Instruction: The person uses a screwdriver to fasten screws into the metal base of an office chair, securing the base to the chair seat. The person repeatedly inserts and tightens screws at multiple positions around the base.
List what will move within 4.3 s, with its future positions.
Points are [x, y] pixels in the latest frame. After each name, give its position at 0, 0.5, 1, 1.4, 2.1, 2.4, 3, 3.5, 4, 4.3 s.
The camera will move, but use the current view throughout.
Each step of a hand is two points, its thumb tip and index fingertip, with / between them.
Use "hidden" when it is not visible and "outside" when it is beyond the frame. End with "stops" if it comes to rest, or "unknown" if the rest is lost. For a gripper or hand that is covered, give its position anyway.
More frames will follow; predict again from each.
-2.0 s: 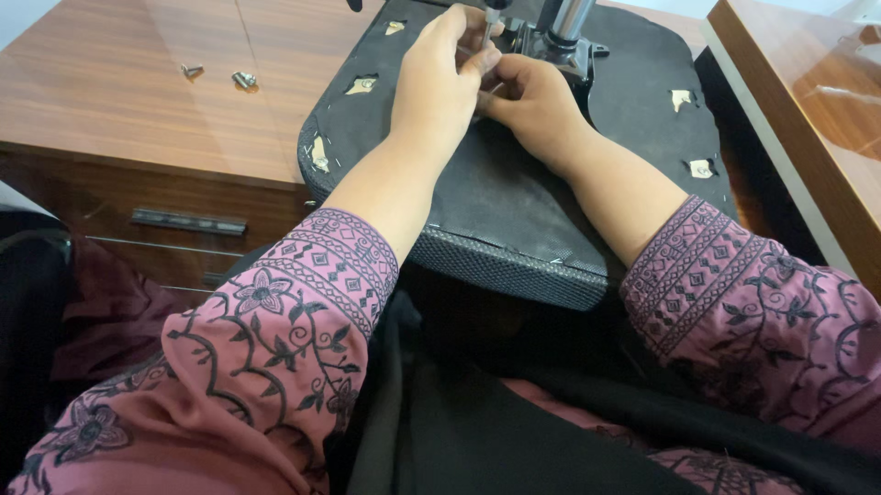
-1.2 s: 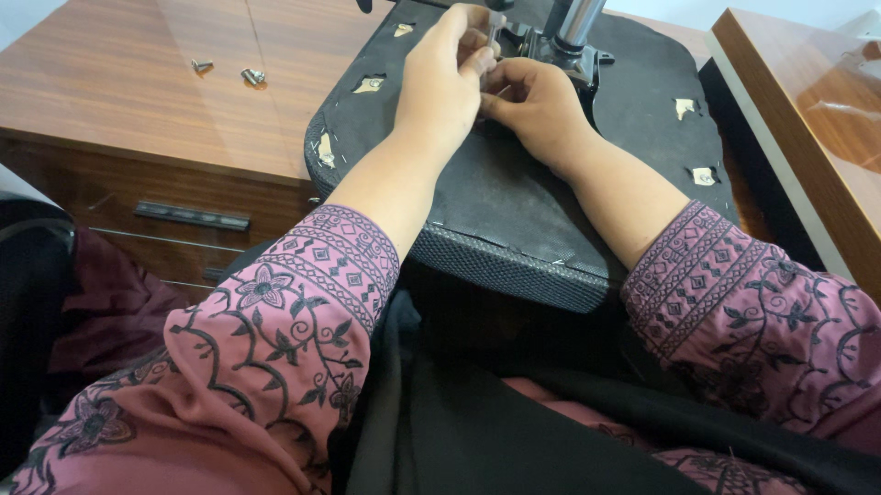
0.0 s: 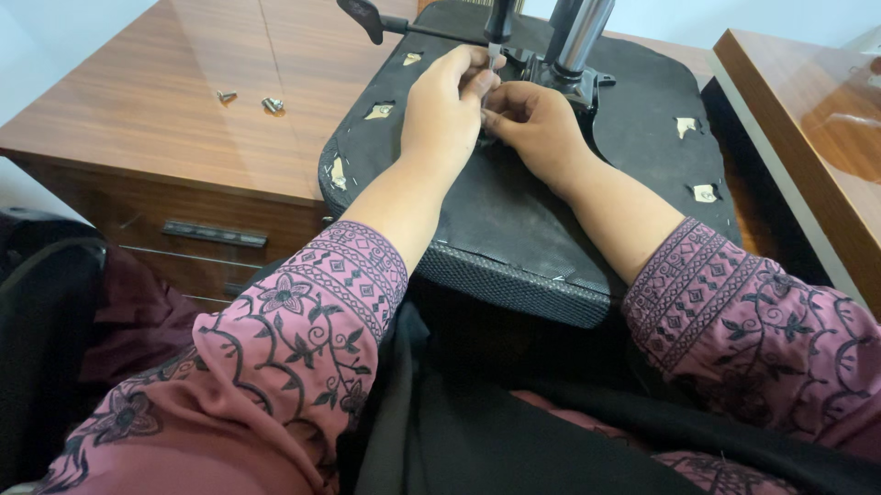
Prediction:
black-handled screwdriver: [494, 49] [490, 52] [482, 53] [481, 56] [455, 44] [462, 45] [463, 46] [466, 50] [472, 49] [474, 49]
left hand: [489, 74]/[496, 62] [493, 78]/[489, 63] [494, 75]/[487, 66] [485, 81]/[495, 49] [461, 62]/[465, 29] [466, 64]/[470, 32] [467, 66]/[473, 38] [471, 67]/[473, 38] [474, 69]/[476, 43] [478, 70]/[474, 42]
right hand: [484, 117]/[483, 115] [481, 118]/[480, 112] [480, 119]/[477, 113] [481, 116]/[480, 114] [482, 143]/[479, 134] [476, 144]/[483, 136] stops

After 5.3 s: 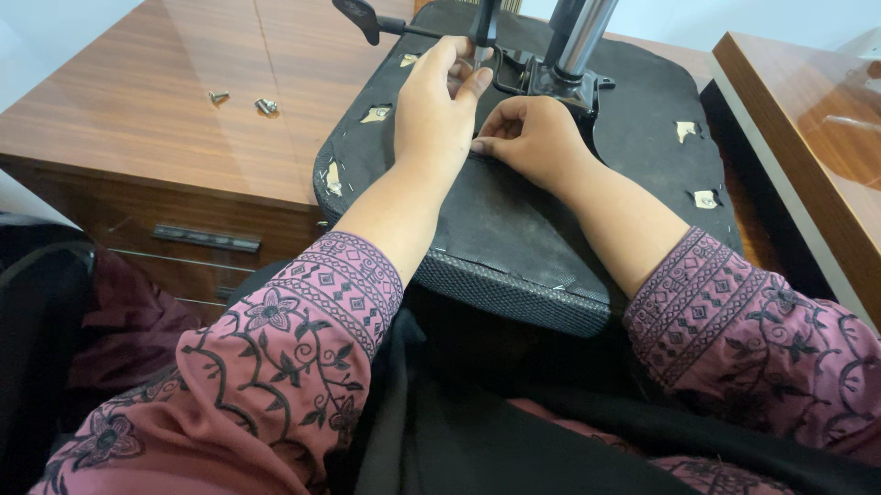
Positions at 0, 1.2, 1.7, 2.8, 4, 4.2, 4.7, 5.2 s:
black-handled screwdriver: [479, 54] [480, 51] [491, 57] [491, 53] [502, 46] [504, 46] [511, 45] [586, 39]
small silver screw: [263, 106] [263, 106] [263, 106] [263, 106] [263, 106] [252, 103] [272, 68] hidden
left hand: [488, 73]/[482, 53] [493, 73]/[477, 49] [506, 79]/[488, 54] [497, 78]/[501, 62] [262, 112]/[242, 87] [267, 111]/[244, 100] [294, 67]/[285, 61] [551, 84]/[554, 90]
right hand: [477, 148]/[487, 139] [481, 138]/[481, 131] [480, 129]/[477, 121] [475, 131]/[488, 130] [470, 110]/[473, 109] [472, 111]/[474, 109] [481, 107]/[480, 107] [588, 110]/[579, 108]

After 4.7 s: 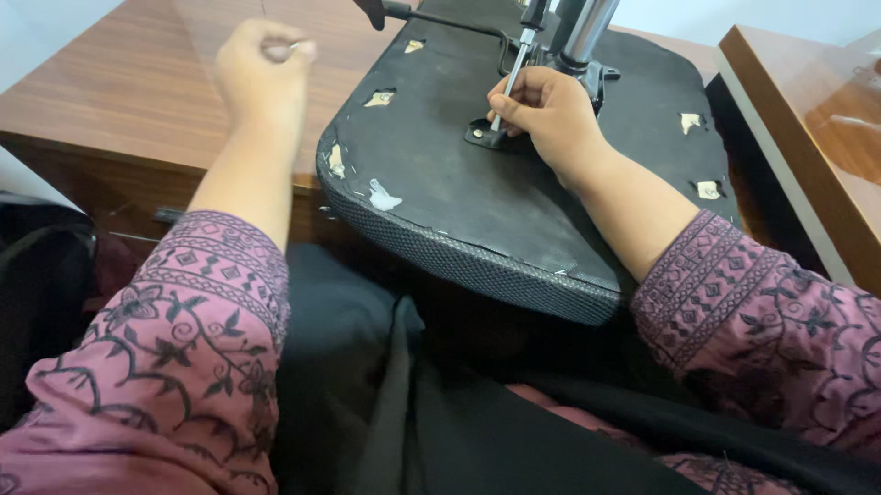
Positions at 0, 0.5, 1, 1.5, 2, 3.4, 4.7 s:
black-handled screwdriver: [527, 37] [602, 34] [544, 63] [521, 54] [528, 55] [533, 57] [537, 61]
left hand: [304, 51]/[295, 44] [564, 79]/[567, 84] [553, 69]/[566, 77] [527, 58]/[535, 64] [530, 59]/[540, 63] [537, 59]/[545, 64] [539, 61]/[545, 65]
right hand: [493, 98]/[492, 99] [601, 105]/[591, 104] [637, 106]/[618, 118] [615, 160]/[606, 148] [616, 156]/[606, 148] [612, 158]/[597, 139] [616, 145]/[604, 146]

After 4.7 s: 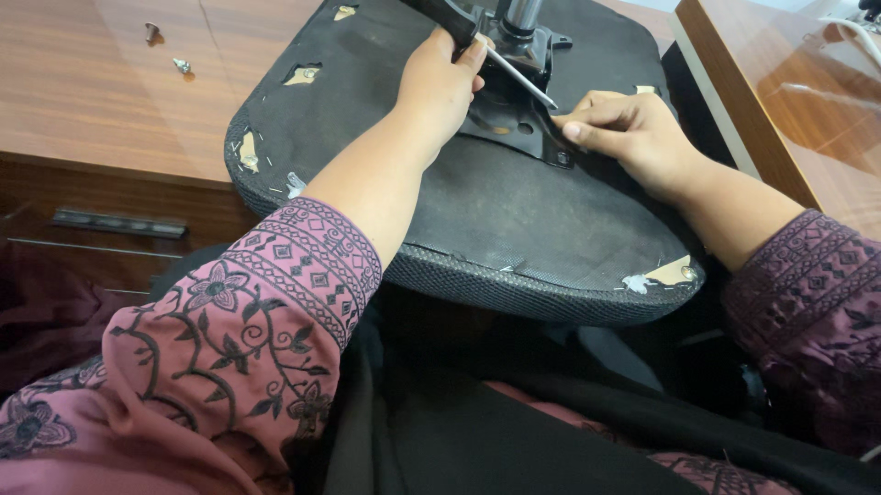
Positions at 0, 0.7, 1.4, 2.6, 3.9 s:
black-handled screwdriver: [480, 43] [590, 46] [620, 33] stops
left hand: [483, 43]/[490, 47] [592, 58]/[571, 39] [572, 144]/[571, 137] [575, 154]/[562, 141] [581, 148]/[565, 136]
right hand: [566, 133]/[554, 133] [578, 99]/[577, 94] [600, 82]/[598, 80] stops

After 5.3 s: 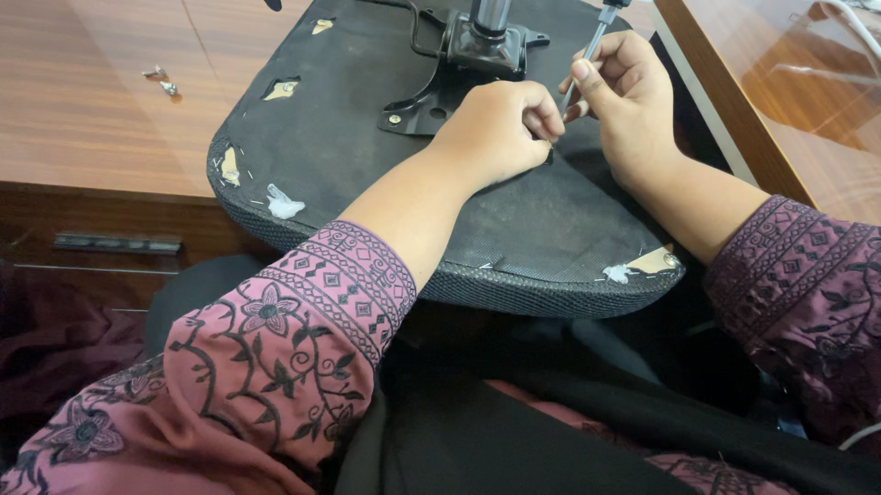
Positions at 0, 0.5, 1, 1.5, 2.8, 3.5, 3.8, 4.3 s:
black-handled screwdriver: [607, 15] [608, 13] [592, 22] [585, 26] [588, 15] [583, 36] [579, 29] [553, 34]
left hand: [549, 150]/[553, 130] [548, 146]/[553, 124] [526, 118]/[530, 95] [546, 75]/[536, 72] [588, 1]/[587, 11] [593, 13]/[584, 34] [578, 7]/[577, 37] [558, 5]/[546, 24]
right hand: [579, 64]/[584, 60] [579, 64]/[584, 62] [566, 77]/[572, 73] [561, 82]/[569, 76] [552, 87]/[559, 78] [552, 88]/[554, 80] [558, 83]/[549, 83] [554, 88]/[542, 89]

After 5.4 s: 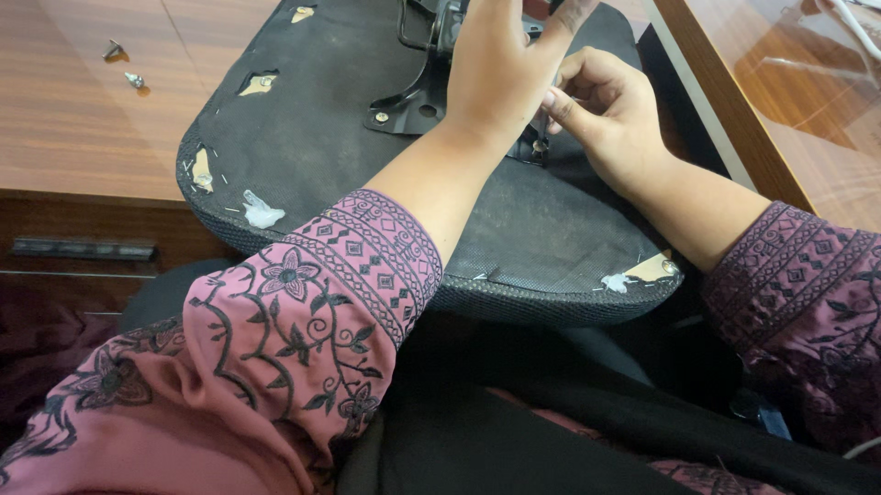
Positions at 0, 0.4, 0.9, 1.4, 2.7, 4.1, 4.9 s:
black-handled screwdriver: [563, 30] [565, 33] [563, 16] outside [568, 15] [557, 14] [568, 15]
left hand: [592, 4]/outside [603, 11]/[561, 10] [599, 14]/outside [599, 1]/outside [578, 29]/[564, 6] [575, 42]/[553, 37] [567, 46]/[571, 35]

